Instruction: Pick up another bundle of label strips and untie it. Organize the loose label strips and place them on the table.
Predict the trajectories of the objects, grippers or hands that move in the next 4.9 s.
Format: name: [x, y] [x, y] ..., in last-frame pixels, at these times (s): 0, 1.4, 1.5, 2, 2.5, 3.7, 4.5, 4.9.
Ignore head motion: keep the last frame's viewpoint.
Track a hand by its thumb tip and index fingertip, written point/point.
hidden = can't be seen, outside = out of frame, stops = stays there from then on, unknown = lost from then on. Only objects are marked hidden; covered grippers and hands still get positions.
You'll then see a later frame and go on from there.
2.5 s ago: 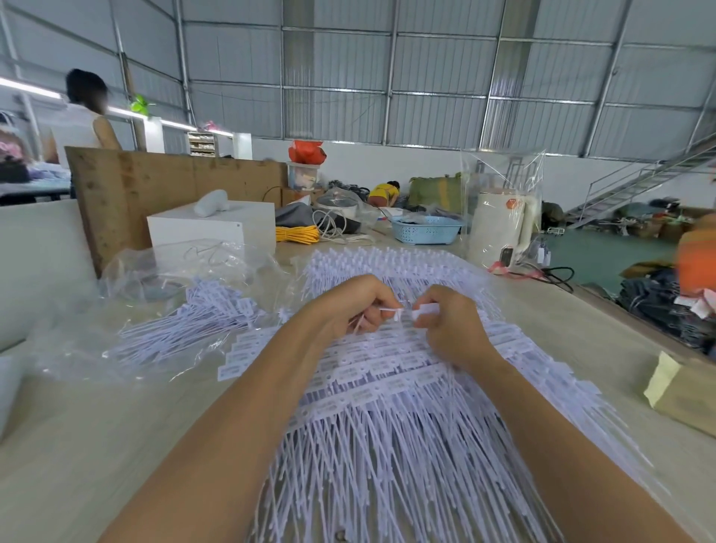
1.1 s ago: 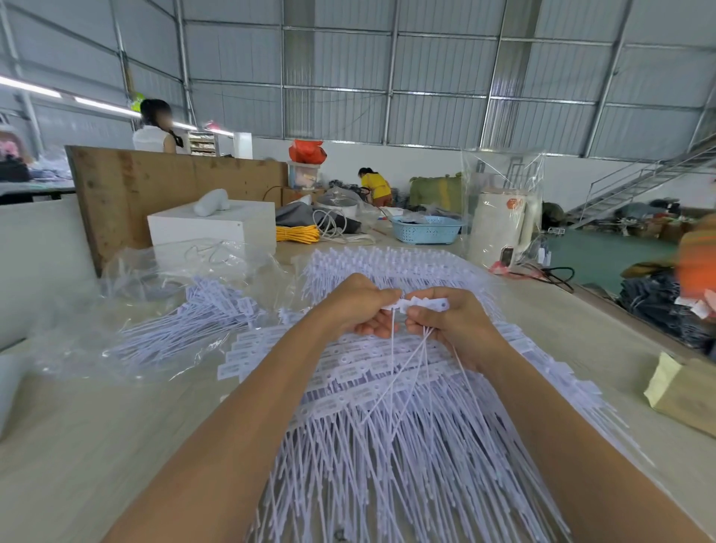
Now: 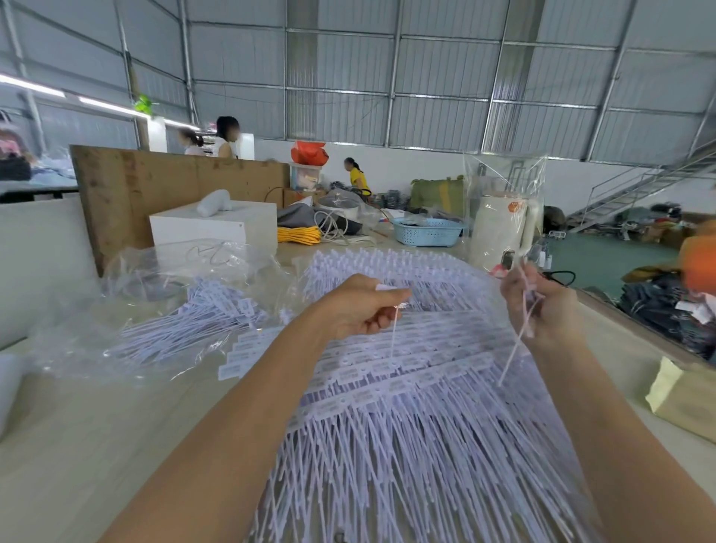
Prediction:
white plastic label strip: [524, 305] [415, 277] [377, 281] [213, 295] [204, 320] hidden hidden hidden
white plastic label strip: hidden hidden hidden hidden hidden [447, 370] [442, 316] [445, 311]
left hand: [411, 296]/[398, 306] [411, 300]/[411, 308] [367, 300]/[368, 301] [182, 308]/[189, 302] [151, 330]/[155, 329] [432, 393]/[413, 381] [447, 334]/[432, 320] [449, 342]/[440, 313]
right hand: [515, 274]/[517, 261] [411, 253]/[413, 252] [377, 259]/[380, 261] [223, 291]/[230, 275] [232, 328]/[238, 319] [504, 336]/[495, 335] [554, 296]/[546, 283] [575, 279]/[577, 260]

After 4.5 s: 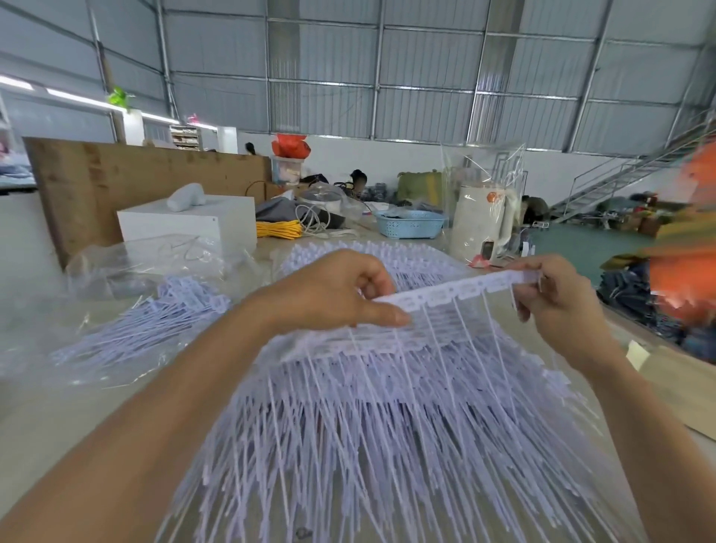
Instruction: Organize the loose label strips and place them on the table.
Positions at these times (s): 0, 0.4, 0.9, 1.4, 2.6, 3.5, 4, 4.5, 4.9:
white plastic label strip: [408, 305] [410, 299] [340, 306] [351, 303] [317, 316] [336, 319] [334, 319] [371, 326] [406, 319]
left hand: [409, 321]/[394, 308] [405, 329]/[401, 301] [328, 304]/[306, 321] [301, 280]/[271, 291] [315, 281]/[276, 292] [422, 294]/[411, 317] [416, 299]/[413, 328] [392, 304]/[413, 319] [391, 314]/[406, 290]
right hand: [520, 282]/[511, 269] [538, 264]/[539, 246] [470, 318]/[462, 307] [481, 294]/[477, 271] [420, 315]/[418, 319] [428, 308]/[428, 314] [448, 301]/[449, 307] [462, 280]/[465, 286] [401, 311]/[401, 314]

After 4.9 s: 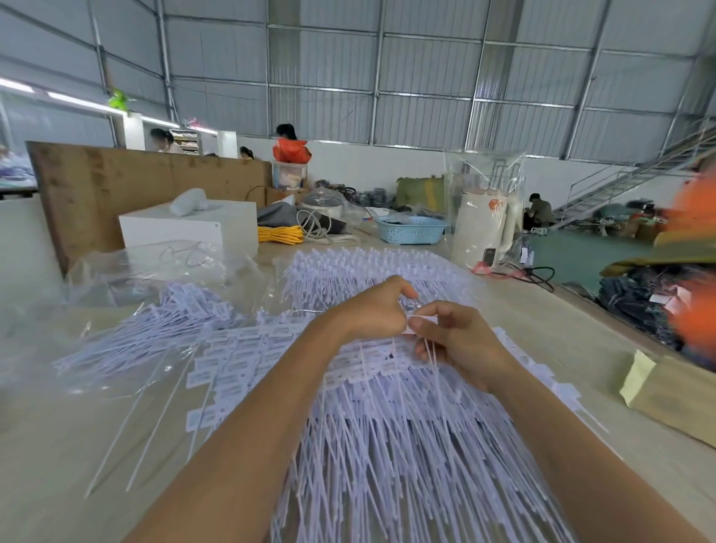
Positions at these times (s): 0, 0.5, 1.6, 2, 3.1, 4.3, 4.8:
white plastic label strip: [414, 329] [408, 325] [395, 320] [410, 327] [410, 321] [403, 325] [401, 322]
left hand: [399, 323]/[413, 299] [408, 305]/[381, 321] [392, 310]/[401, 331] [394, 335]/[404, 310] [396, 316]/[382, 322] [380, 333]/[369, 333] [387, 312]/[373, 332]
right hand: [409, 321]/[410, 324] [410, 321]/[408, 328] [490, 284]/[494, 289] [405, 317]/[408, 324] [415, 320]/[420, 325] [388, 324]/[398, 325] [396, 320]/[408, 318]

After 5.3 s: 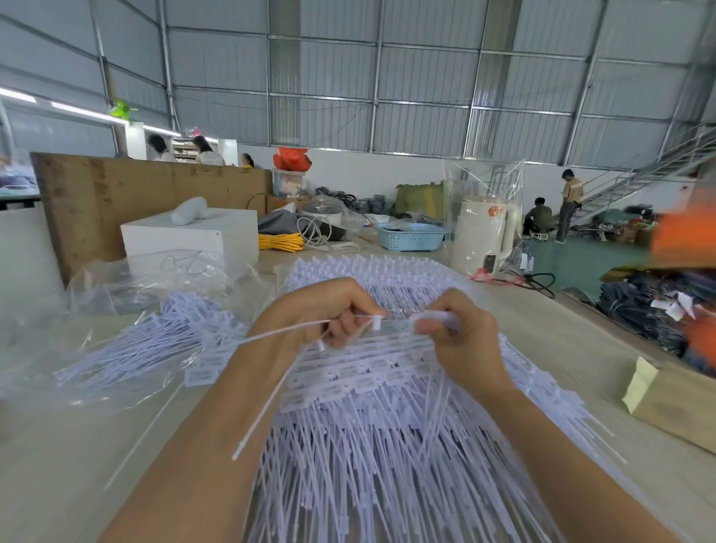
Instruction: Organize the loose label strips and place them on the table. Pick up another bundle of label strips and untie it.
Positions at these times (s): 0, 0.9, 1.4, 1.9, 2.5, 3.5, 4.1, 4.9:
white plastic label strip: [414, 325] [391, 336] [393, 334] [394, 331] [457, 312] [191, 307] [177, 329] hidden
left hand: [381, 319]/[361, 322] [369, 347]/[369, 342] [367, 326]/[351, 348] [369, 325]/[362, 336] [365, 326]/[342, 332] [159, 312]/[170, 318] [131, 337]/[138, 329] [274, 331]/[257, 345]
right hand: [418, 319]/[429, 325] [377, 340]/[380, 338] [382, 343]/[386, 342] [389, 337]/[394, 334] [444, 294]/[447, 290] [197, 301]/[204, 288] [205, 328]/[205, 323] [403, 351]/[400, 345]

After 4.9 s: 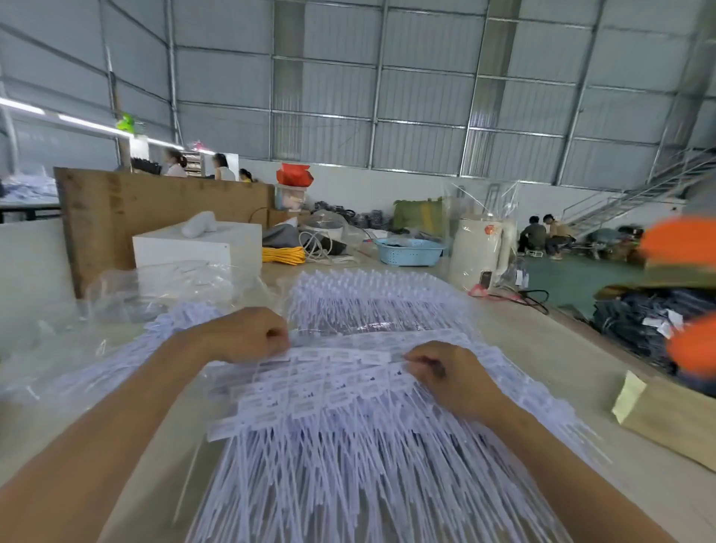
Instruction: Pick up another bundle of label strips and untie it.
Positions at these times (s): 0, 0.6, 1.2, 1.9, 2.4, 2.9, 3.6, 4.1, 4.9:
white plastic label strip: [336, 356] [412, 281] [425, 358] [422, 362] [418, 344] [417, 354] [423, 352] [420, 348] [400, 337]
left hand: [285, 340]/[269, 353] [380, 252]/[377, 267] [420, 343]/[399, 359] [416, 348]/[399, 356] [414, 334]/[394, 345] [402, 353]/[421, 337] [409, 342]/[388, 353] [417, 343]/[398, 347] [384, 333]/[387, 337]
right hand: [407, 361]/[404, 356] [432, 358]/[423, 351] [430, 354]/[430, 368] [433, 360]/[425, 364] [453, 349]/[464, 365] [418, 344]/[416, 352] [419, 351]/[422, 356] [448, 344]/[447, 346] [390, 327]/[390, 334]

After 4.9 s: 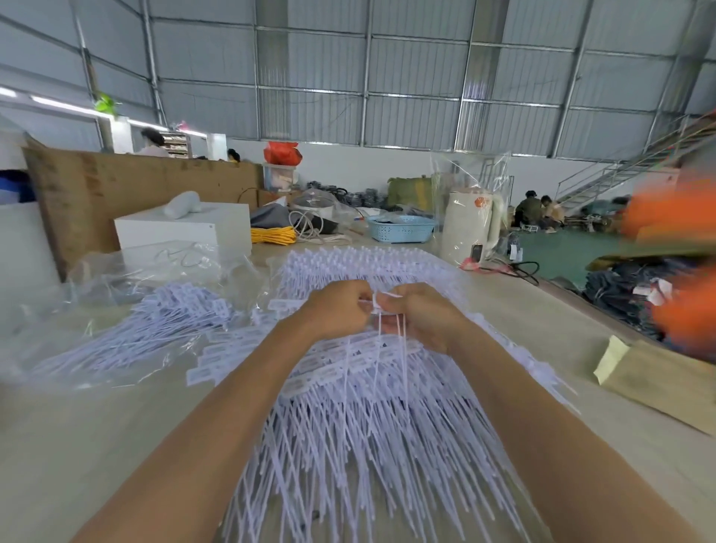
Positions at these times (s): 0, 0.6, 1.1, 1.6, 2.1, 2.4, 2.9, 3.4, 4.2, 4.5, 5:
white plastic label strip: [383, 308] [377, 311] [355, 311] [388, 315] [377, 309] [374, 312] [372, 310] [376, 310] [374, 316] [377, 318] [379, 311]
left hand: [367, 305]/[370, 308] [358, 295]/[350, 318] [351, 298]/[333, 310] [345, 310]/[361, 307] [350, 296]/[356, 280] [354, 293]/[344, 308] [353, 299]/[340, 312] [362, 297]/[354, 315] [353, 317]/[365, 317] [367, 320]/[362, 287] [353, 289]/[341, 312]
right hand: [372, 298]/[372, 306] [375, 309]/[374, 306] [429, 284]/[429, 283] [397, 294]/[393, 299] [367, 298]/[367, 298] [363, 311]/[362, 309] [368, 306]/[371, 304] [368, 307]/[370, 305] [361, 314]/[361, 319] [362, 317]/[363, 318] [367, 306]/[373, 306]

